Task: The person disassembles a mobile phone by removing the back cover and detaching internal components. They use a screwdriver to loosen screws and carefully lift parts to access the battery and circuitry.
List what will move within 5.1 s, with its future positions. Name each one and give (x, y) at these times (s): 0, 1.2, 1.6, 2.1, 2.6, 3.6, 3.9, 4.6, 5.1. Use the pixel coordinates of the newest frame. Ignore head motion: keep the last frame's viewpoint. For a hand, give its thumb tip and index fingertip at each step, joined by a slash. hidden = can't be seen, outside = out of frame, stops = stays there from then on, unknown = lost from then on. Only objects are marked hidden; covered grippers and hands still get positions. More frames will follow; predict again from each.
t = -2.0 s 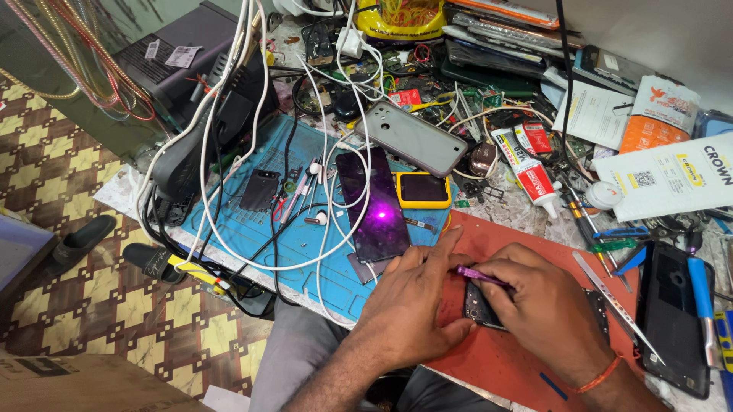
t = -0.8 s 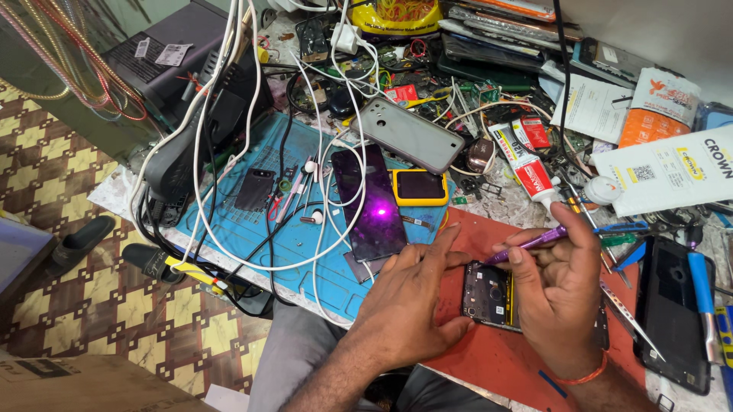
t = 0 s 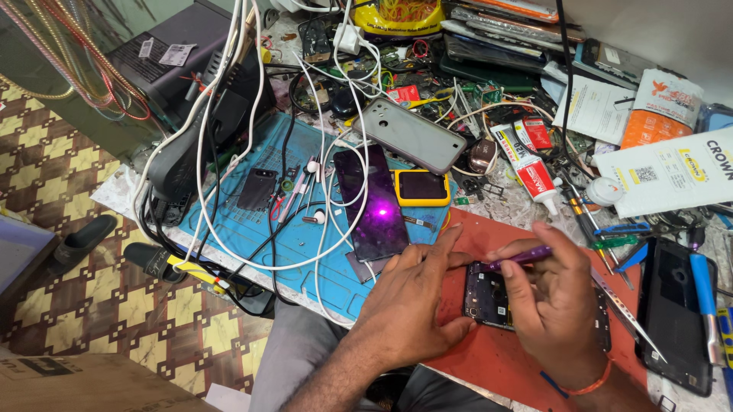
purple screwdriver: (522, 256) (503, 248) (500, 247) (503, 245) (584, 210) (521, 208) (525, 219) (533, 218) (528, 204)
right hand: (505, 269)/(536, 224) (483, 257)/(508, 209) (484, 258)/(506, 210) (482, 257)/(498, 211) (582, 228)/(578, 197) (514, 216)/(517, 207) (516, 229)/(523, 220) (524, 226)/(531, 219) (516, 211)/(523, 203)

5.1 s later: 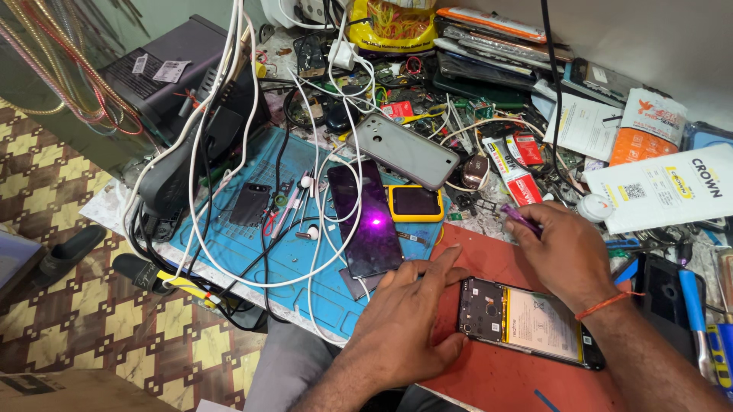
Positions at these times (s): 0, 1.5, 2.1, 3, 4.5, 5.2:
purple screwdriver: (521, 220) (499, 291) (571, 272) (532, 269) (556, 234) (492, 216)
right hand: (509, 227)/(516, 219) (510, 301)/(509, 287) (549, 284)/(576, 249) (501, 281)/(536, 231) (535, 252)/(561, 204) (509, 226)/(501, 213)

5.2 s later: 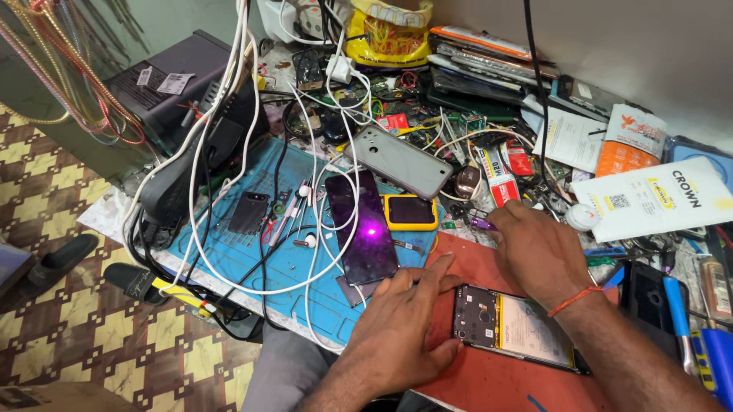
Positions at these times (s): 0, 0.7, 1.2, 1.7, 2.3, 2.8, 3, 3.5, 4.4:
purple screwdriver: (486, 225) (473, 319) (490, 314) (533, 320) (501, 311) (511, 308) (509, 306) (495, 308) (617, 349)
right hand: (502, 235)/(494, 223) (476, 332)/(476, 312) (492, 326)/(488, 316) (511, 333)/(556, 287) (487, 323)/(503, 276) (486, 320)/(514, 270) (487, 327)/(514, 275) (484, 318)/(496, 265) (603, 373)/(617, 341)

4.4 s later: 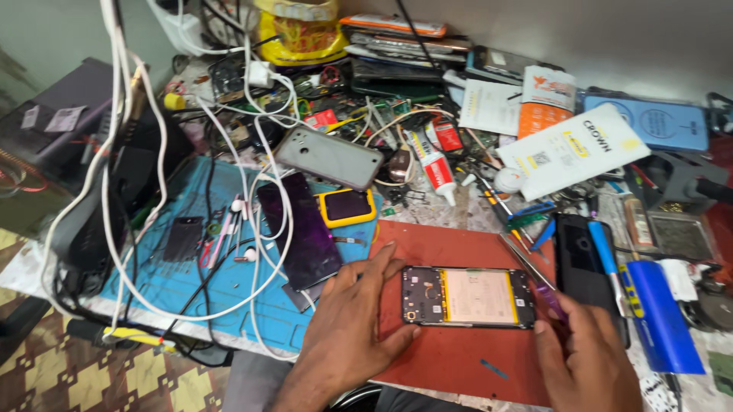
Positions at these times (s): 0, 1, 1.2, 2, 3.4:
purple screwdriver: (552, 302) (513, 236) (491, 239) (499, 250) (499, 250)
black phone back cover: (584, 272) (584, 272) (584, 272) (584, 277) (437, 284)
left hand: (413, 336)/(384, 241) (426, 328)/(410, 263) (424, 327)/(409, 262) (421, 326)/(407, 258) (448, 323)/(442, 264)
right hand: (543, 326)/(551, 294) (524, 251)/(527, 236) (503, 253)/(508, 240) (571, 294)/(584, 308) (461, 353)/(473, 350)

